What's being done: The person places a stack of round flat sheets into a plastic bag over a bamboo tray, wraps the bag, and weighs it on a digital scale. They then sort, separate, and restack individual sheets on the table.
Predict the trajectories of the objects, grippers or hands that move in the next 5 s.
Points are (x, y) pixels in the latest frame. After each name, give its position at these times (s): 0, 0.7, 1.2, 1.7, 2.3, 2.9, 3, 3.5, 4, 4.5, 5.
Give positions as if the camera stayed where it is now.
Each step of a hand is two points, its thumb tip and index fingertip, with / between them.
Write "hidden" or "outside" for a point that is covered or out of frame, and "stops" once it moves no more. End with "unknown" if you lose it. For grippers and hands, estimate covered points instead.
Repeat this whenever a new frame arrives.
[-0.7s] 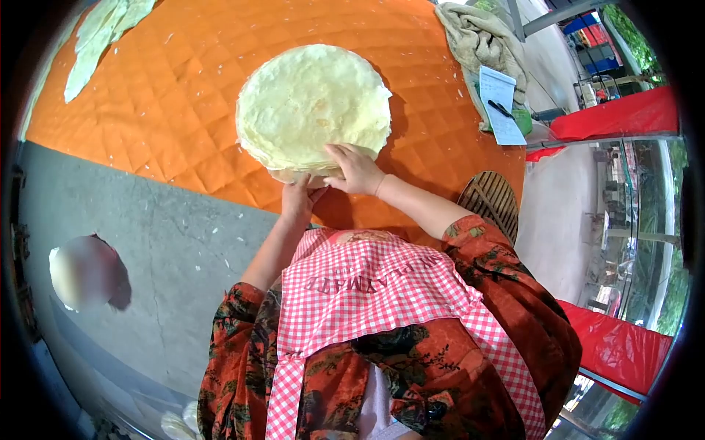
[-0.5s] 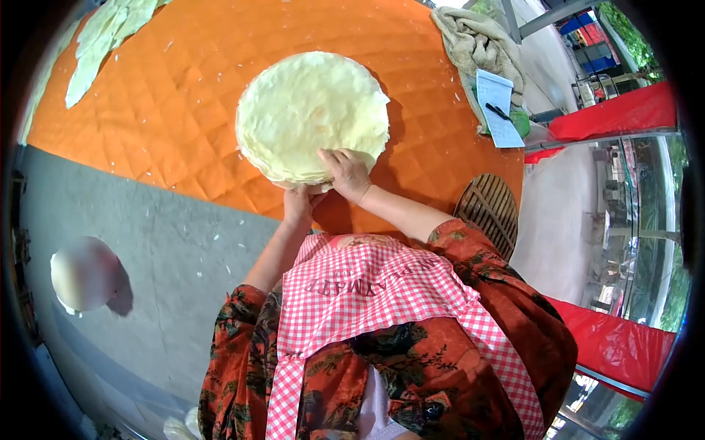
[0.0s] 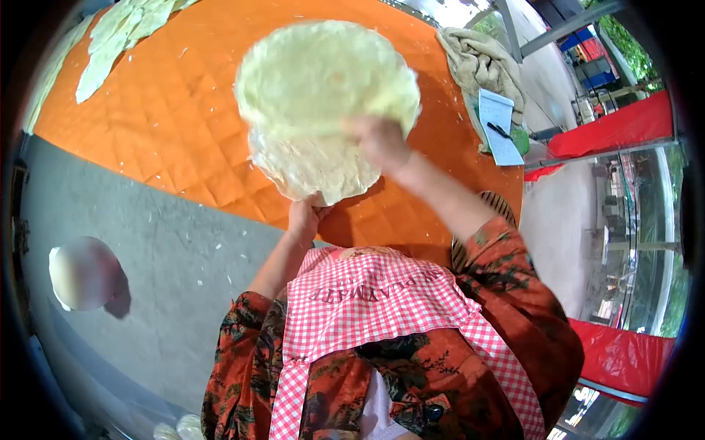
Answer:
stack of round flat sheets: (325, 99) (320, 116) (316, 140) (317, 151) (315, 161) (313, 162) (315, 161) (347, 147) (346, 172) (338, 171) (494, 337)
left hand: (317, 193)/(315, 184) (303, 189)/(307, 172) (265, 180)/(264, 173) (276, 183)/(268, 175) (258, 158)/(256, 149) (259, 157)/(256, 146) (259, 158)/(257, 146) (253, 158)/(253, 171) (294, 187)/(291, 178) (284, 178)/(290, 177) (512, 327)/(514, 312)
right hand: (354, 135)/(343, 127) (340, 155)/(332, 152) (381, 117)/(376, 120) (379, 152)/(376, 149) (378, 142)/(388, 131) (339, 110)/(343, 101) (342, 109)/(342, 101) (404, 162)/(397, 157) (387, 212)/(379, 206) (397, 187)/(400, 177) (497, 383)/(505, 382)

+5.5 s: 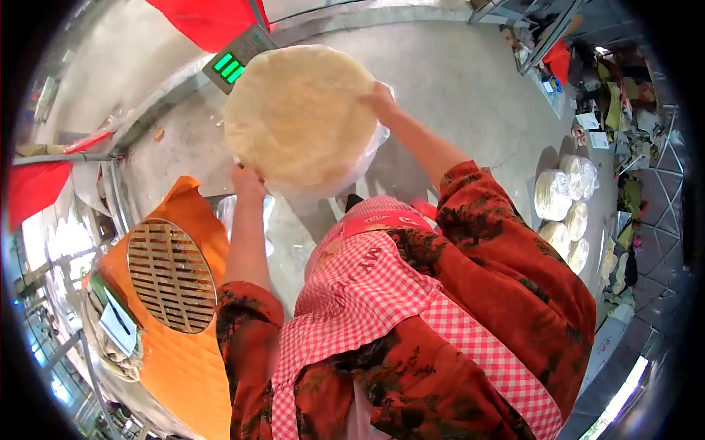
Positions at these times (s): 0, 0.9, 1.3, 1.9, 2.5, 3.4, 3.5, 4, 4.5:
left hand: (255, 162)/(251, 157) (268, 223)/(251, 212) (308, 358)/(306, 354) (385, 436)/(385, 438) (423, 438)/(424, 438) outside outside outside outside
right hand: (357, 96)/(360, 83) (302, 117)/(300, 90) (245, 354)/(230, 351) (292, 439)/(288, 438) outside outside outside outside outside

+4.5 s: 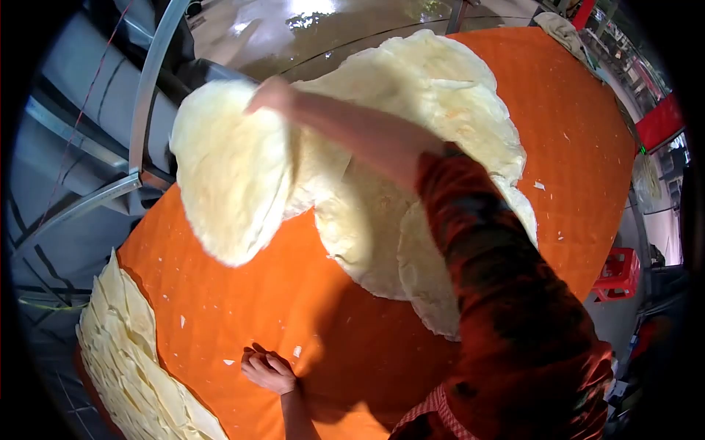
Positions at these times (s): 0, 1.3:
single round flat sheet: (231, 170) (483, 275)
right hand: (252, 117)/(245, 109) (525, 227)/(520, 203)

